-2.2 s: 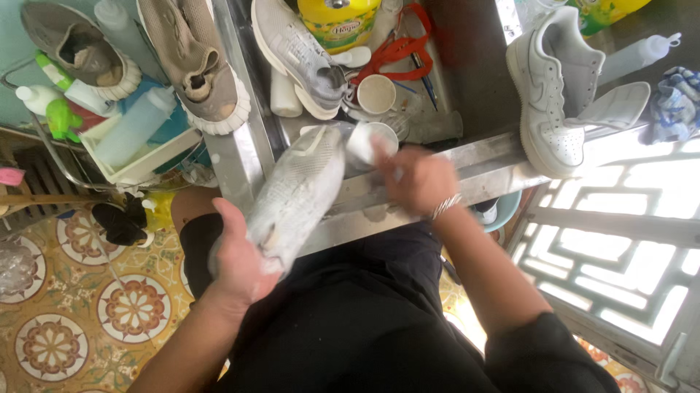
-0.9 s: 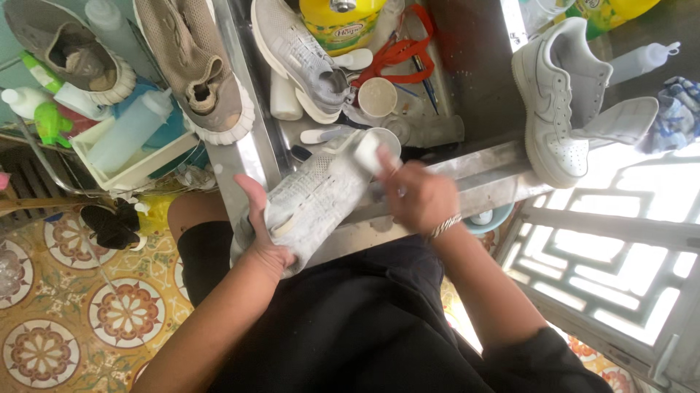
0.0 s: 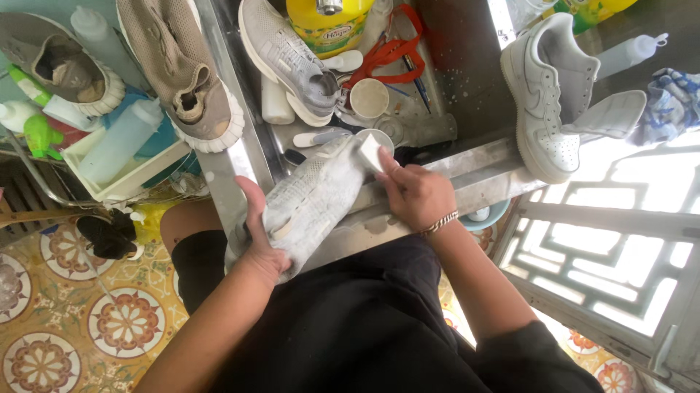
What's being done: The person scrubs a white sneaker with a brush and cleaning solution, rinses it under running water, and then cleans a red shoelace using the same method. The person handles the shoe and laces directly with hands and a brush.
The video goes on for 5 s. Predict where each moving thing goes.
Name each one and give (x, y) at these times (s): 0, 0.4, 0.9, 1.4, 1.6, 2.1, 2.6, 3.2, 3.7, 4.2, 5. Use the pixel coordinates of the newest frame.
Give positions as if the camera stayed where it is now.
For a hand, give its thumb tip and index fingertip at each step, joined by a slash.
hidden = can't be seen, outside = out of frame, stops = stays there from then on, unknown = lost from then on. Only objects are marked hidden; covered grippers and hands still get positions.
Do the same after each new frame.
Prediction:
white knit sneaker: (306, 205) (299, 206) (300, 205) (299, 210) (298, 217) (303, 210) (306, 210) (302, 207) (299, 207) (297, 209) (305, 209)
white scrub brush: (374, 155) (349, 179) (369, 155) (342, 160) (312, 190) (386, 150) (381, 158) (390, 151) (373, 162) (343, 181) (416, 115)
left hand: (236, 181)/(320, 177) (228, 178)/(314, 171) (229, 181)/(315, 175) (233, 184)/(316, 177) (244, 187)/(323, 179) (362, 262)/(342, 192) (358, 257)/(343, 189) (358, 256)/(344, 190) (351, 247)/(340, 193) (348, 245)/(343, 190) (351, 243)/(343, 206)
right hand: (367, 194)/(367, 178) (366, 194)/(361, 175) (367, 198)/(362, 182) (346, 186)/(342, 165) (345, 198)/(337, 169) (381, 185)/(380, 177) (382, 183)/(384, 157) (385, 182)/(390, 159) (379, 181)/(383, 152) (368, 192)/(370, 160) (412, 144)/(416, 123)

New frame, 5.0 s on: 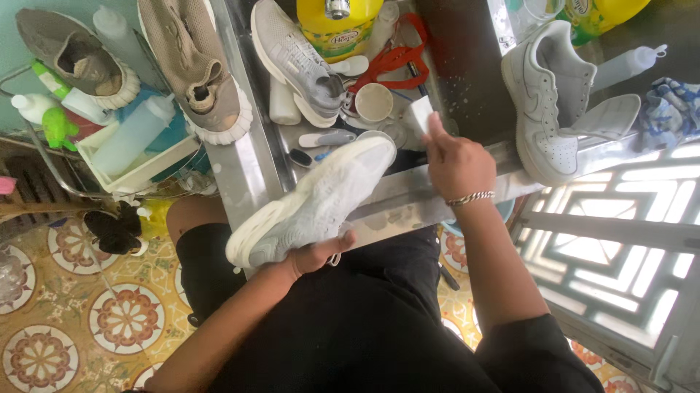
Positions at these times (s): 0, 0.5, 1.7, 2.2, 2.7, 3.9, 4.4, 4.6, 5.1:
white knit sneaker: (311, 204) (288, 215) (333, 226) (333, 227) (332, 219) (335, 225) (391, 172) (397, 155) (335, 167)
white scrub brush: (422, 118) hidden (399, 157) (374, 181) (375, 167) (404, 149) (455, 161) (469, 175) (410, 198)
left hand: (354, 239)/(347, 204) (289, 228)/(292, 220) (375, 204)/(382, 171) (375, 210)/(381, 167) (368, 203)/(375, 161) (370, 218)/(369, 163) (366, 216)/(377, 181) (397, 223)/(390, 172) (370, 231)/(370, 186)
right hand: (417, 145)/(422, 125) (377, 166)/(383, 159) (399, 184)/(399, 167) (392, 192)/(394, 175) (396, 181)/(402, 177) (412, 172)/(416, 159) (455, 182)/(439, 195) (472, 198)/(449, 217) (421, 218)/(425, 186)

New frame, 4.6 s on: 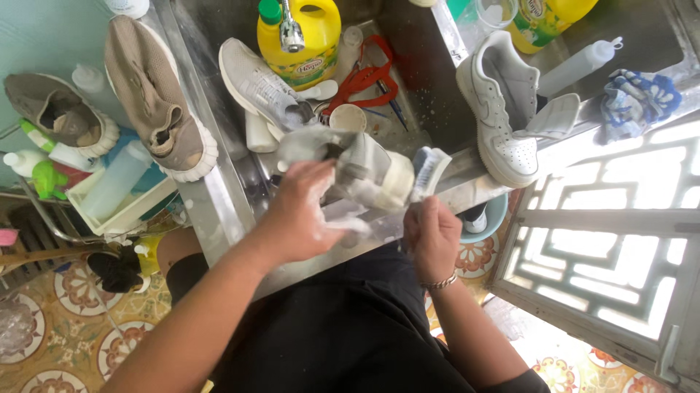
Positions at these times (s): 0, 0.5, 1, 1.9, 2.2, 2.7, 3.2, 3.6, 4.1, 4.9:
white knit sneaker: (348, 166) (296, 183) (292, 179) (281, 208) (278, 203) (286, 191) (290, 186) (286, 186) (280, 185) (284, 181)
white scrub brush: (428, 177) (368, 205) (331, 221) (343, 165) (346, 151) (322, 197) (322, 203) (322, 206) (334, 201) (337, 207)
left hand: (356, 230)/(343, 183) (337, 241)/(332, 197) (340, 233)/(342, 215) (295, 269)/(284, 228) (304, 263)/(271, 196) (321, 237)/(317, 194) (313, 237)/(314, 197) (313, 238)/(316, 195) (329, 247)/(317, 195) (331, 252)/(322, 198)
right hand: (432, 199)/(414, 219) (381, 224)/(380, 193) (353, 229)/(344, 198) (350, 174)/(359, 163) (356, 173)/(360, 154) (328, 219)/(321, 191) (332, 224)/(325, 196) (335, 221)/(329, 193) (341, 225)/(337, 204) (348, 230)/(343, 201)

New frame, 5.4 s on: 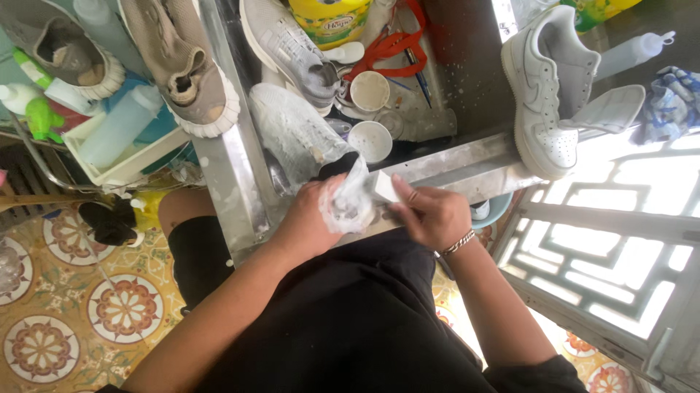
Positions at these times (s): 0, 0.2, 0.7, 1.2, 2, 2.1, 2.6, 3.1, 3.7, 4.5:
white knit sneaker: (310, 148) (311, 145) (312, 145) (309, 153) (307, 148) (309, 147) (306, 147) (303, 149) (296, 188) (304, 190)
white scrub brush: (385, 188) (371, 204) (359, 219) (342, 217) (352, 187) (344, 202) (337, 210) (348, 179) (317, 213) (326, 191)
left hand: (360, 228)/(350, 179) (360, 224)/(349, 175) (352, 223)/(348, 173) (357, 223)/(352, 187) (358, 228)/(351, 199) (352, 228)/(348, 188) (354, 228)/(346, 196) (344, 230)/(342, 197) (307, 248)/(274, 183) (306, 266)/(302, 221)
right hand: (382, 217)/(381, 185) (381, 224)/(377, 194) (378, 226)/(373, 193) (372, 216)/(368, 182) (369, 205)/(366, 172) (362, 214)/(357, 180) (367, 209)/(362, 176) (361, 204)/(358, 171) (334, 237)/(328, 204) (344, 211)/(338, 180)

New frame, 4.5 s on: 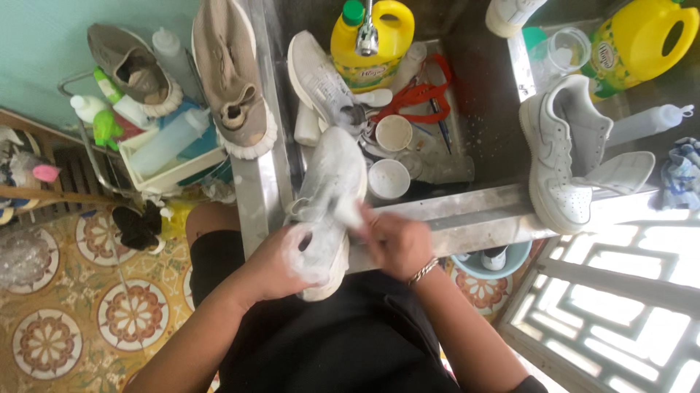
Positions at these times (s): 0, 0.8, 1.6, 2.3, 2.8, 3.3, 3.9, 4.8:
white knit sneaker: (328, 210) (326, 218) (333, 187) (344, 161) (323, 142) (326, 129) (398, 130) (383, 118)
white scrub brush: (349, 212) (409, 164) (392, 192) (395, 197) (402, 175) (407, 156) hidden hidden
left hand: (322, 280)/(323, 238) (308, 286)/(314, 262) (327, 260)/(339, 228) (318, 200)/(346, 193) (302, 182)/(332, 174) (297, 137)/(346, 138) (371, 143)/(385, 141) (364, 140)/(377, 133)
right hand: (363, 233)/(360, 203) (410, 188)/(416, 171) (381, 215)/(382, 207) (378, 220)/(373, 202) (403, 179)/(405, 174) (424, 173)/(425, 165) (411, 194)/(417, 180) (400, 208)/(401, 213)

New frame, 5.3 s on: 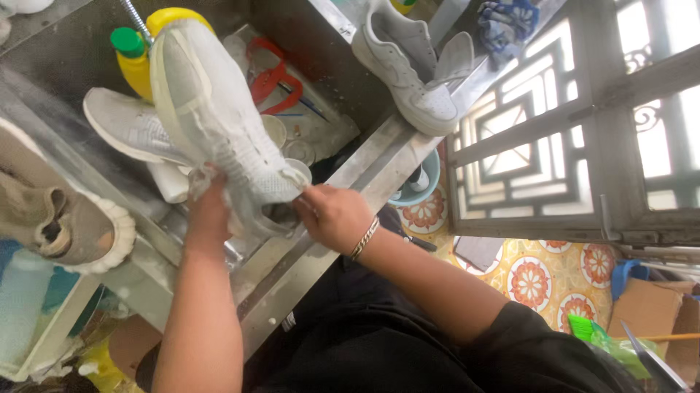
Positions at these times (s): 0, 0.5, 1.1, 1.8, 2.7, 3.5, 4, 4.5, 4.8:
white knit sneaker: (224, 129) (205, 136) (221, 141) (224, 143) (223, 148) (195, 140) (234, 147) (227, 148) (253, 149)
white scrub brush: hidden (265, 211) (275, 216) (285, 222) hidden (233, 228) (251, 218) (267, 210) hidden
left hand: (218, 170)/(218, 162) (202, 166)/(226, 156) (216, 178)/(211, 165) (220, 178)/(213, 167) (196, 168)/(235, 152) (191, 170)/(232, 155) (201, 172)/(227, 157) (213, 167)/(231, 154) (232, 172)/(245, 166)
right hand: (298, 211)/(298, 199) (288, 223)/(279, 211) (292, 220)/(293, 210) (301, 222)/(302, 213) (275, 205)/(268, 188) (260, 228)/(251, 214) (267, 214)/(259, 199) (285, 211)/(289, 203) (298, 211)/(306, 205)

